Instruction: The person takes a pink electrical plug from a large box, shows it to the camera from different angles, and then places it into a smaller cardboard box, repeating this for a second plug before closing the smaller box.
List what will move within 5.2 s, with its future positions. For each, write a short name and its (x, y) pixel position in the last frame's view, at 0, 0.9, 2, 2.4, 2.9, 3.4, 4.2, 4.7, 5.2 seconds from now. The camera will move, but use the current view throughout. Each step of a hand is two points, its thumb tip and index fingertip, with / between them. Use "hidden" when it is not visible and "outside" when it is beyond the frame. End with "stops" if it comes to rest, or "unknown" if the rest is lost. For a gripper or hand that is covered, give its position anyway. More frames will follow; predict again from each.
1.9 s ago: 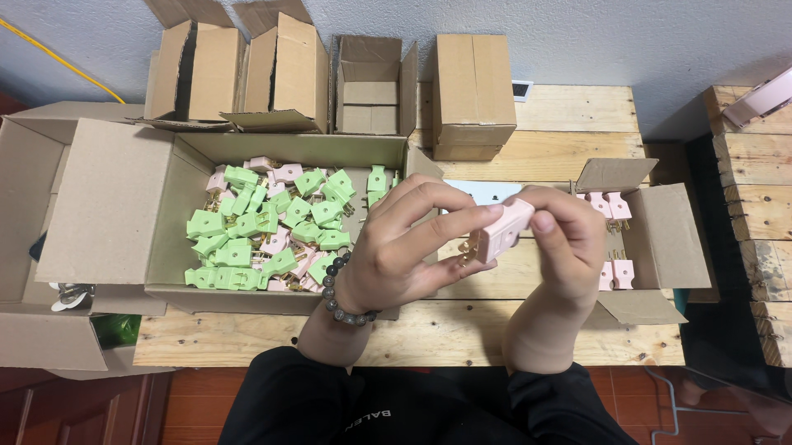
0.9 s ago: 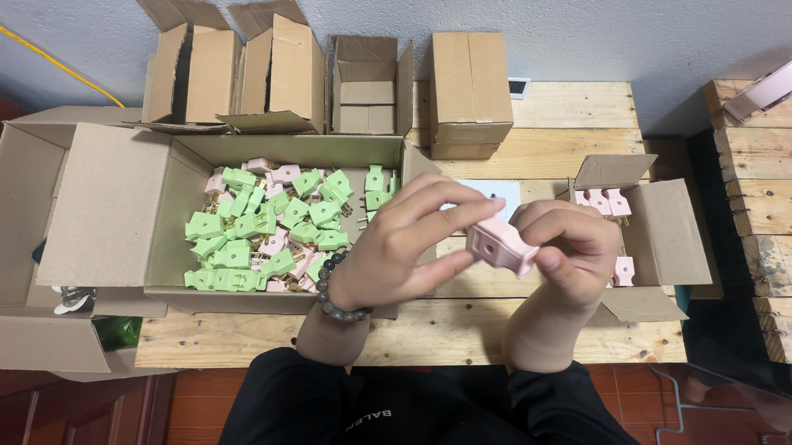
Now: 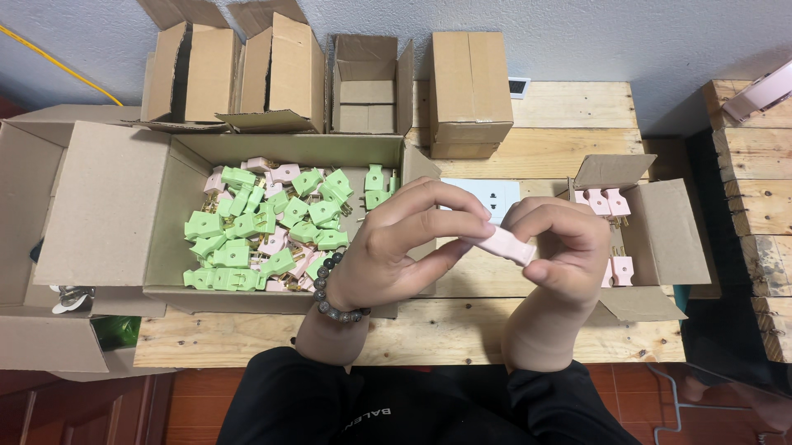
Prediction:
pink electrical plug: (504, 245) (496, 232) (465, 250) (465, 240) (477, 215) (487, 200) hidden hidden hidden
left hand: (475, 239)/(486, 226) (478, 246)/(482, 219) (478, 253)/(488, 217) (488, 257)/(489, 207) (479, 238)/(476, 188) (478, 211)/(476, 191) (510, 176)/(509, 182) (493, 178)/(502, 185) (459, 184)/(466, 192)
right hand: (536, 267)/(513, 245) (538, 221)/(501, 228) (505, 236)/(479, 231) (502, 236)/(504, 252) (510, 202)/(502, 231) (521, 177)/(504, 185) (511, 184)/(506, 180) (507, 187)/(505, 173) (509, 184)/(505, 169)

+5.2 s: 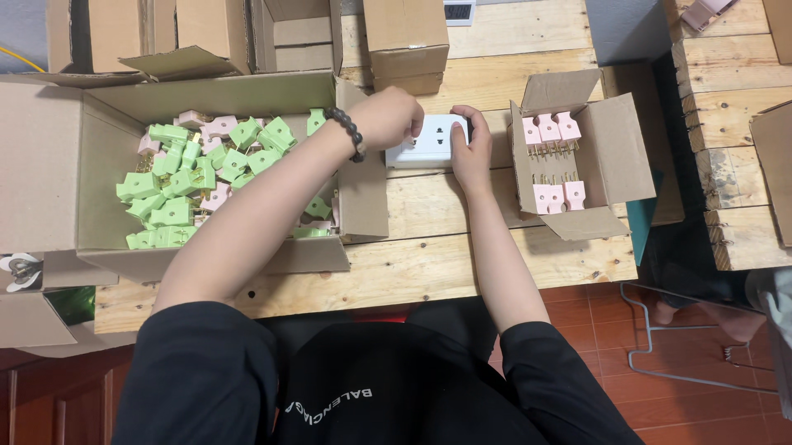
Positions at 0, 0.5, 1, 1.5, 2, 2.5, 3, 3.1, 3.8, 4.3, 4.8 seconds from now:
pink electrical plug: hidden hidden (419, 127) (416, 115) (412, 194) (598, 178) (567, 190) (564, 193) (553, 205) stops
left hand: (408, 128)/(415, 136) (428, 122)/(431, 126) (422, 146)/(420, 128) (429, 139)/(418, 116) (426, 215)/(420, 178) (449, 287)/(452, 260) (450, 286)/(456, 269) (450, 285)/(457, 271) (448, 297)/(452, 289) (164, 151)/(182, 137) (154, 149)/(159, 130)
right hand: (460, 125)/(455, 110) (459, 125)/(454, 109) (460, 126)/(453, 113) (458, 125)/(450, 112) (444, 185)/(424, 162) (595, 190)/(603, 172) (567, 196)/(571, 180) (564, 198)/(565, 180) (446, 220)/(444, 216) (406, 244)/(405, 248) (409, 241)/(411, 246)

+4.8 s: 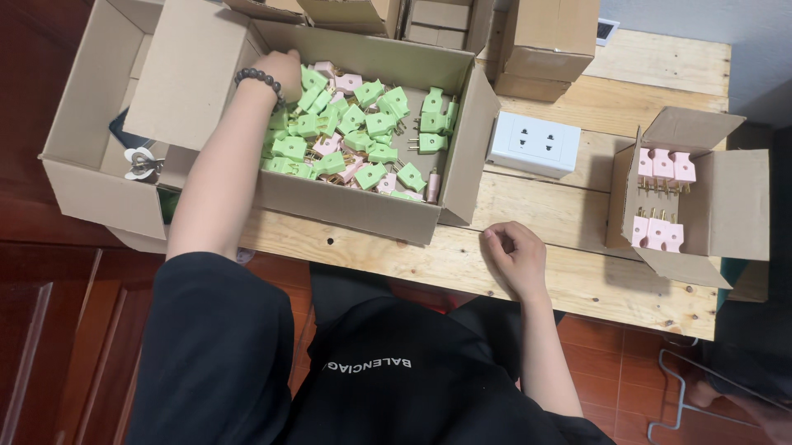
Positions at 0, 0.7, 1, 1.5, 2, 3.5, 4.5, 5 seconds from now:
pink electrical plug: hidden (483, 138) (553, 163) (558, 152) (552, 165) (559, 164) (552, 157) (547, 154)
left hand: (283, 85)/(288, 69) (485, 130)/(495, 110) (540, 173)/(558, 129) (537, 167)/(542, 125) (533, 148)/(568, 116) (546, 174)/(568, 125) (541, 177)/(544, 115) (536, 154)/(554, 110)
right hand: (489, 232)/(487, 238) (483, 242)/(544, 174) (553, 181)/(592, 156) (567, 171)/(578, 147) (538, 204)/(577, 170) (531, 171)/(565, 134) (552, 189)/(583, 150) (552, 185)/(585, 164)

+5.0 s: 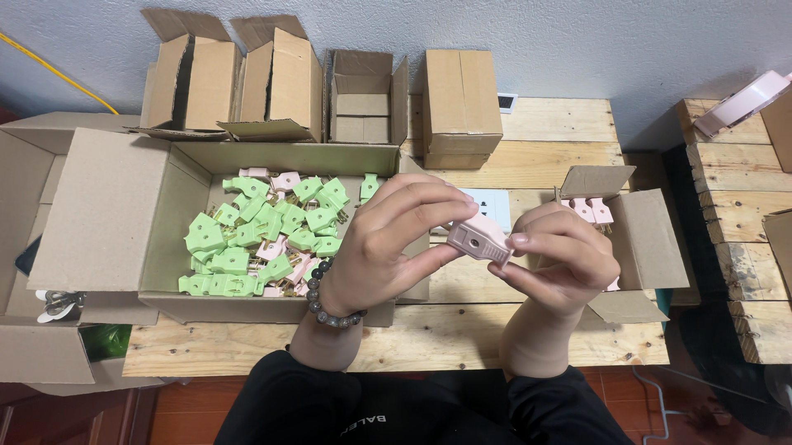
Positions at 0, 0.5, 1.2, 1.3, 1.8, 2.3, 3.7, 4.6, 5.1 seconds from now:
pink electrical plug: (480, 241) (482, 246) (481, 246) (484, 245) (476, 243) (485, 234) (483, 250) (494, 238) (502, 242)
left hand: (469, 245)/(475, 212) (474, 258)/(478, 214) (464, 255)/(466, 214) (468, 258)/(470, 210) (474, 271)/(467, 219) (477, 262)/(478, 221) (489, 274)/(490, 228) (472, 244)/(482, 212) (471, 266)/(474, 220)
right hand: (492, 262)/(516, 240) (484, 281)/(509, 250) (496, 269)/(512, 234) (498, 276)/(514, 237) (481, 253)/(494, 217) (482, 230)/(498, 200) (462, 241)/(481, 216) (487, 264)/(520, 222) (524, 272)/(527, 221)

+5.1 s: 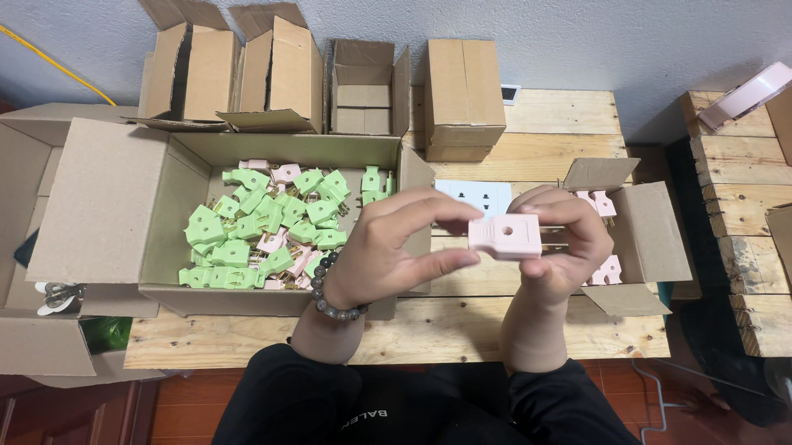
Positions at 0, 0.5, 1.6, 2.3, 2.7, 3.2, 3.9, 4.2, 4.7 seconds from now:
pink electrical plug: (506, 236) (490, 232) (471, 233) (492, 235) (496, 230) (496, 228) (495, 217) (500, 212) (496, 222)
left hand: (475, 260)/(478, 214) (467, 248)/(470, 210) (484, 252)/(488, 222) (476, 248)/(470, 219) (468, 241)/(472, 215) (465, 227)/(477, 212) (482, 235)/(490, 219) (472, 218)/(484, 191) (472, 220)/(493, 184)
right hand: (528, 267)/(530, 215) (493, 256)/(520, 209) (453, 240)/(472, 202) (501, 266)/(500, 222) (502, 259)/(515, 211) (498, 236)/(517, 215) (482, 214)/(493, 198) (505, 238)/(528, 198) (490, 254)/(524, 208)

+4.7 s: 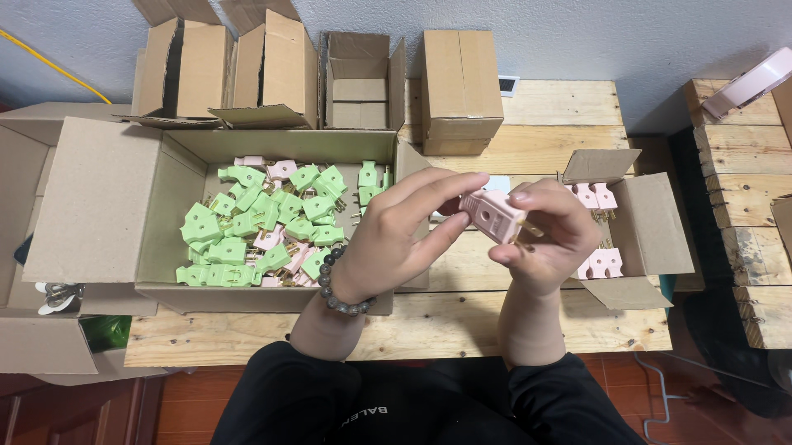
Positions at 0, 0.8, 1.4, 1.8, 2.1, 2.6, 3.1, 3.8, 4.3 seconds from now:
pink electrical plug: (493, 216) (484, 230) (473, 197) hidden hidden hidden (461, 167) (470, 163) (476, 160)
left hand: (467, 215)/(488, 177) (478, 256)/(487, 218) (466, 211)/(457, 197) (483, 173)/(480, 173) (495, 175)/(497, 186) (487, 177)/(491, 165) (459, 165)/(470, 175) (456, 165)/(458, 176) (482, 182)/(469, 159)
right hand: (488, 248)/(522, 201) (477, 261)/(499, 202) (496, 210)/(494, 177) (499, 175)/(501, 154) (496, 182)/(495, 160) (498, 178)/(494, 162) (497, 177)/(493, 159) (496, 178)/(493, 160) (482, 183)/(497, 159)

